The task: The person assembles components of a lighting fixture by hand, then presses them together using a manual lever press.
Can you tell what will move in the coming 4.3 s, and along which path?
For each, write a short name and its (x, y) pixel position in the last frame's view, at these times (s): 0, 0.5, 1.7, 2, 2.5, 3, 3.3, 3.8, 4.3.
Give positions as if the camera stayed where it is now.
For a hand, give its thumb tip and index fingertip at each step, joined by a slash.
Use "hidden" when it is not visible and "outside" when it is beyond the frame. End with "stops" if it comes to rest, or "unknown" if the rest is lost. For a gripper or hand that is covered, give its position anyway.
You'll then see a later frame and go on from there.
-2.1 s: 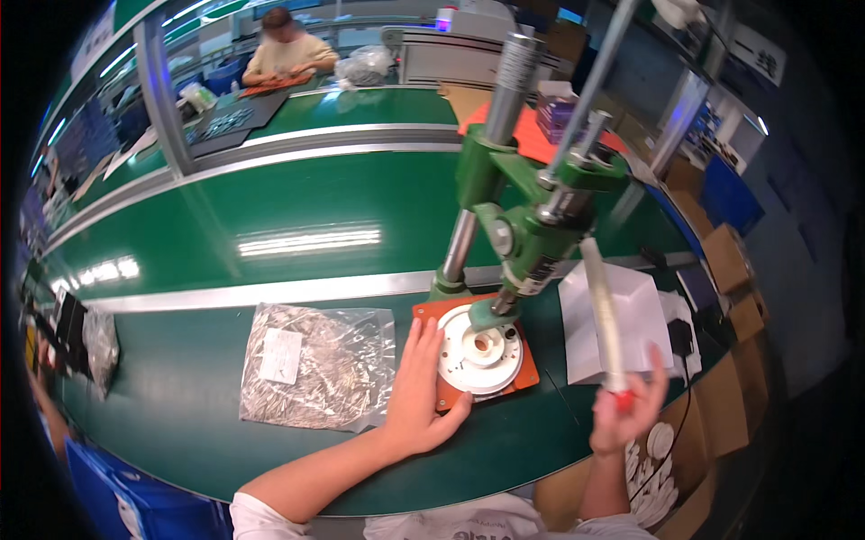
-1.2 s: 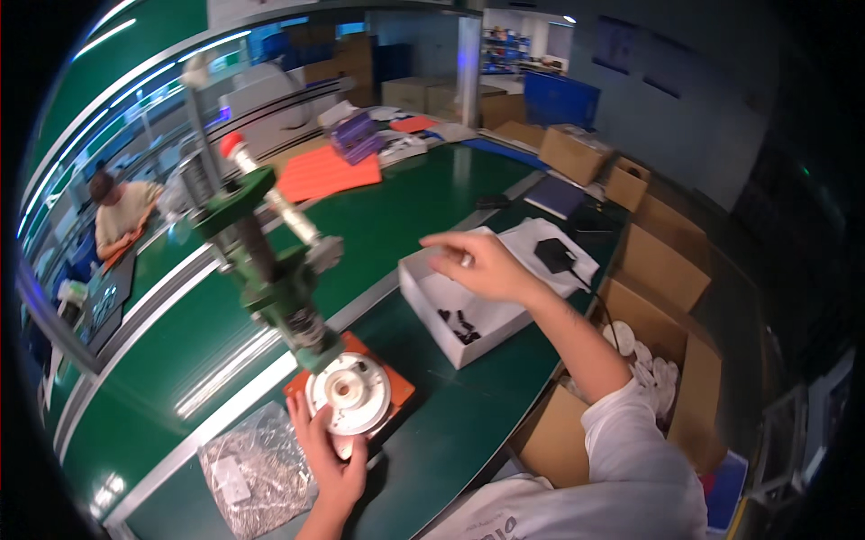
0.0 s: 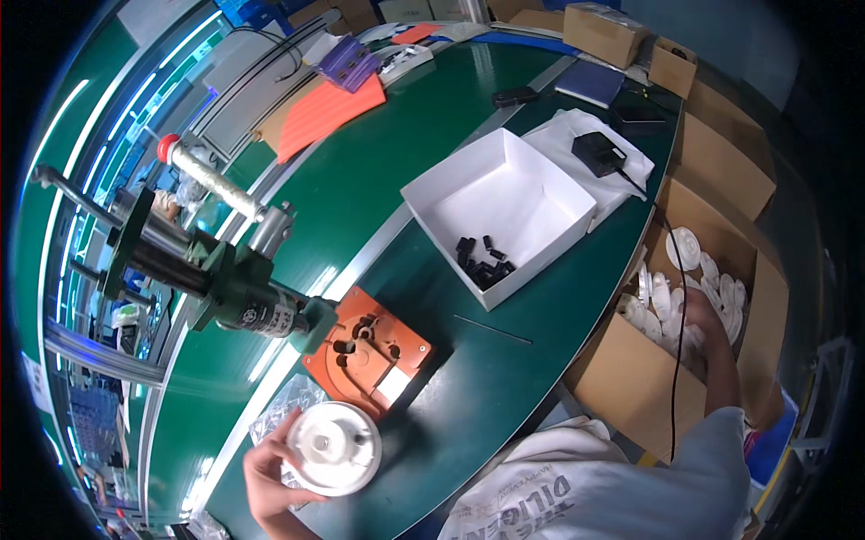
white plastic disc housing: (333, 448) (244, 341) (177, 432) stops
white plastic disc housing: hidden (717, 211) (282, 476) (281, 481) (313, 472) (325, 474) (332, 478) stops
small metal pin: hidden hidden hidden hidden (337, 420) (328, 439) (320, 452) (325, 459) (324, 458)
left hand: (329, 494)/(294, 458) (251, 357)/(237, 358) (251, 513)/(258, 432) (253, 515)/(262, 430) (267, 487)/(312, 422) (269, 487)/(335, 426) (278, 493)/(345, 431) (283, 488)/(359, 431) (282, 498)/(340, 440)
right hand: (677, 308)/(672, 294) (726, 248)/(740, 202) (338, 423)/(340, 421) (338, 428)/(341, 421) (346, 416)/(335, 414) (344, 434)/(327, 433) (344, 448)/(318, 448) stops

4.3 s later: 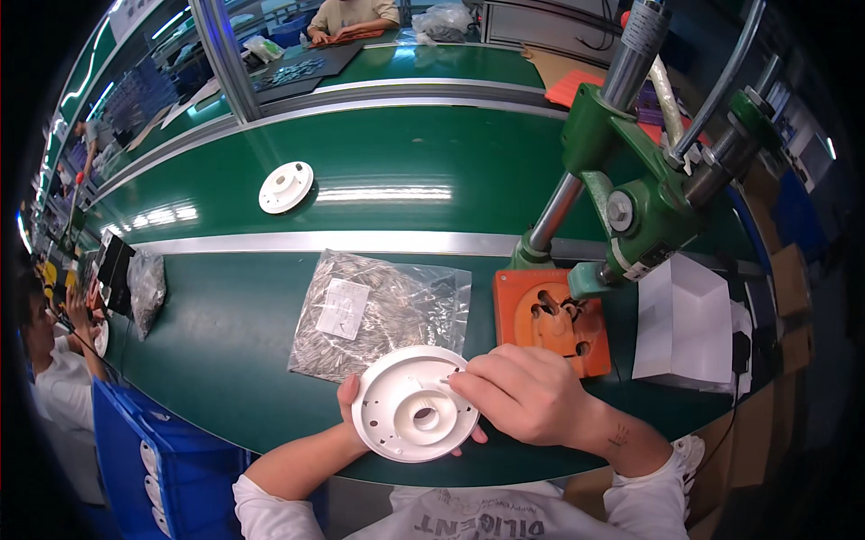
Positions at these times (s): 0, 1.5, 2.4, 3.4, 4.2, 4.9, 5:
white plastic disc housing: (416, 404) (432, 399) (457, 438) (454, 417) (423, 395) (422, 403) (424, 406)
small metal pin: (445, 381) (466, 394) hidden hidden hidden hidden hidden
small metal pin: hidden hidden hidden hidden (461, 355) (451, 390) (445, 400)
left hand: (322, 368)/(458, 370) (380, 335)/(482, 367) (436, 382)/(508, 430) (420, 360)/(504, 402) (362, 335)/(475, 361) (341, 342)/(469, 369) (348, 351)/(467, 372)
right hand: (475, 394)/(462, 378) (478, 393)/(473, 386) (473, 327)/(463, 316) (451, 321)/(446, 312) (479, 362)/(472, 351) (479, 395)/(473, 377) (482, 413)/(465, 390)

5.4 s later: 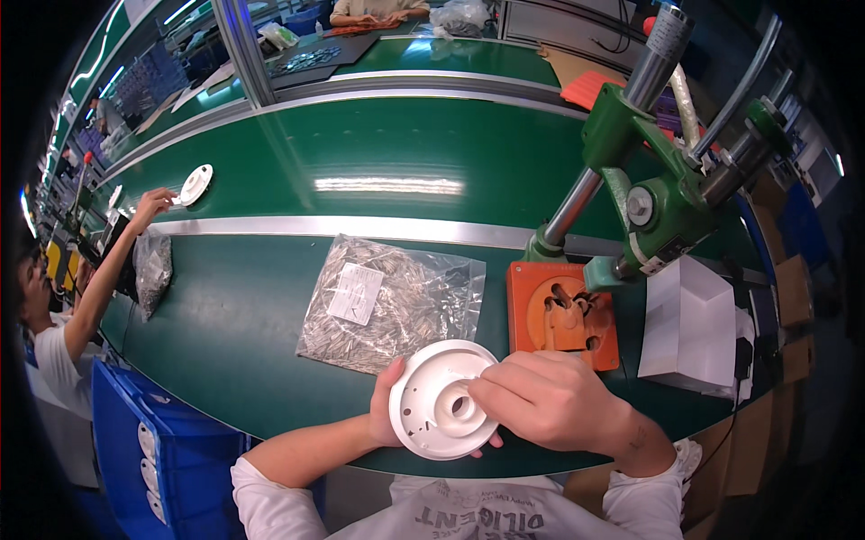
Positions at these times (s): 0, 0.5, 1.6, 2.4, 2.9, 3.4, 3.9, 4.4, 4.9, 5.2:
white plastic disc housing: (447, 400) (452, 397) (452, 404) (469, 400) (562, 321) (566, 322) (563, 322) stops
left hand: (391, 348)/(490, 371) (405, 339)/(492, 368) (404, 339)/(504, 376) (413, 332)/(500, 374) (432, 360)/(501, 375) (446, 407)/(499, 380) (536, 363)/(550, 291) (527, 366)/(537, 283) (533, 364)/(541, 289) (539, 368)/(535, 293)
right hand: (493, 407)/(478, 387) (499, 399)/(478, 383) (509, 386)/(507, 356) (509, 416)/(512, 361) (594, 329)/(598, 294) (560, 372)/(604, 284) (552, 370)/(604, 285) (553, 371)/(599, 283) (561, 370)/(600, 289) (563, 367)/(596, 292)

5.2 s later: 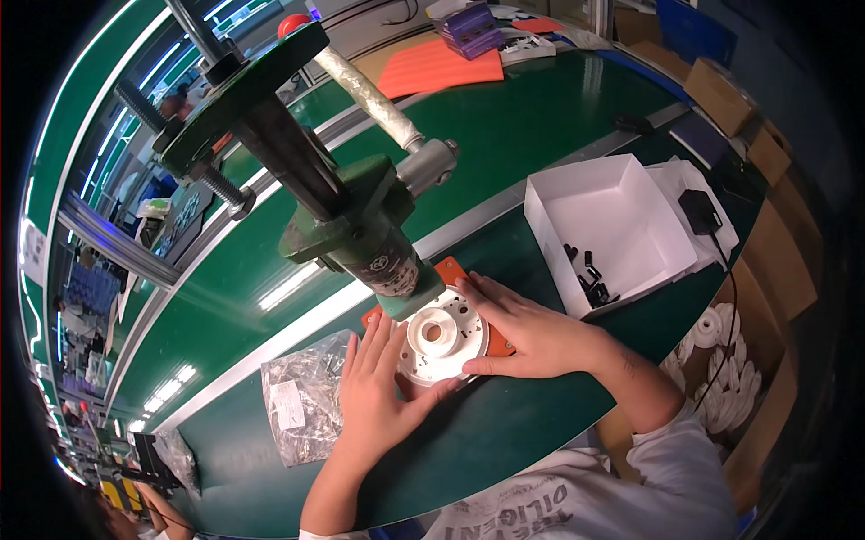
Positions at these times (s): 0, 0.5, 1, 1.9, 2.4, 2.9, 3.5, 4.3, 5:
press lever with red knob: (362, 92) (362, 92) (362, 92) (594, 153) (514, 248) (516, 237) (366, 46) (346, 83) (346, 83)
small black plastic insert: hidden hidden hidden hidden hidden hidden hidden (591, 229) (474, 295)
left hand: (451, 385)/(402, 326) (454, 384)/(390, 320) (446, 404)/(398, 346) (459, 419)/(426, 368) (460, 423)/(421, 371) (469, 425)/(426, 370) (458, 425)/(419, 371) (460, 426)/(419, 371) (469, 424)/(429, 369)
right hand: (473, 372)/(464, 283) (473, 372)/(466, 280) (529, 244)/(510, 221) (564, 173)/(537, 114) (566, 312)/(562, 287) (534, 330)/(535, 303) (312, 37)/(376, 72) (593, 249)/(597, 238) (485, 299)/(480, 284)

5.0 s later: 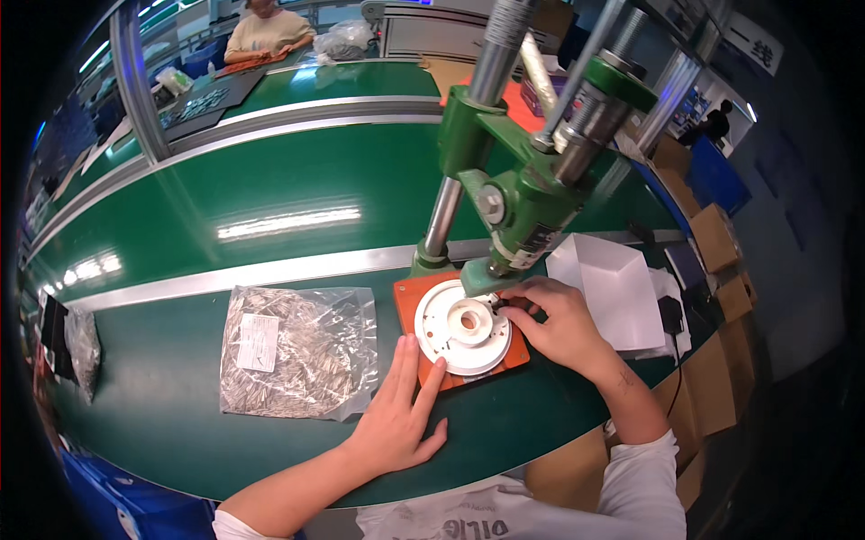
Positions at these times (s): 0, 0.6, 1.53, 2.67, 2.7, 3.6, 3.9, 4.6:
white plastic disc housing: (464, 327) (464, 327) (479, 325) (294, 214) (298, 212) (164, 260) stops
white plastic disc housing: hidden hidden hidden hidden hidden (630, 450) (463, 441) (439, 484)
right hand: (509, 311)/(507, 298) (504, 315)/(503, 302) (520, 410)/(527, 394) (614, 415)/(610, 414) (620, 414)/(618, 410) (632, 457)/(643, 440) (473, 490)/(469, 478) (395, 370)/(390, 360)

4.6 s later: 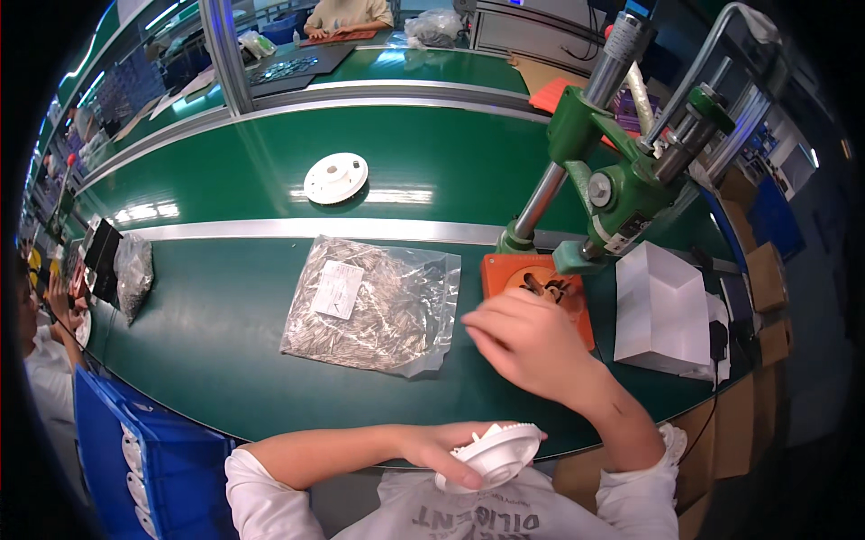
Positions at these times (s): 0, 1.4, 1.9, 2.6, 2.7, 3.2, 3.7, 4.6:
white plastic disc housing: (489, 456) (481, 436) (464, 398) (458, 392) (458, 389) stops
small metal pin: hidden (425, 306) (500, 389) (491, 411) (487, 411) (471, 409) stops
left hand: (475, 489)/(538, 437) (470, 418)/(533, 417) (419, 349)/(506, 364) (405, 338)/(497, 350) (404, 337)/(496, 348) (410, 370)/(488, 332) (414, 375)/(482, 328) (415, 387)/(477, 328)
right hand: (476, 336)/(474, 326) (445, 321)/(427, 301) (509, 392)/(511, 383) (499, 416)/(504, 407) (498, 415)/(505, 403) (482, 416)/(483, 406) stops

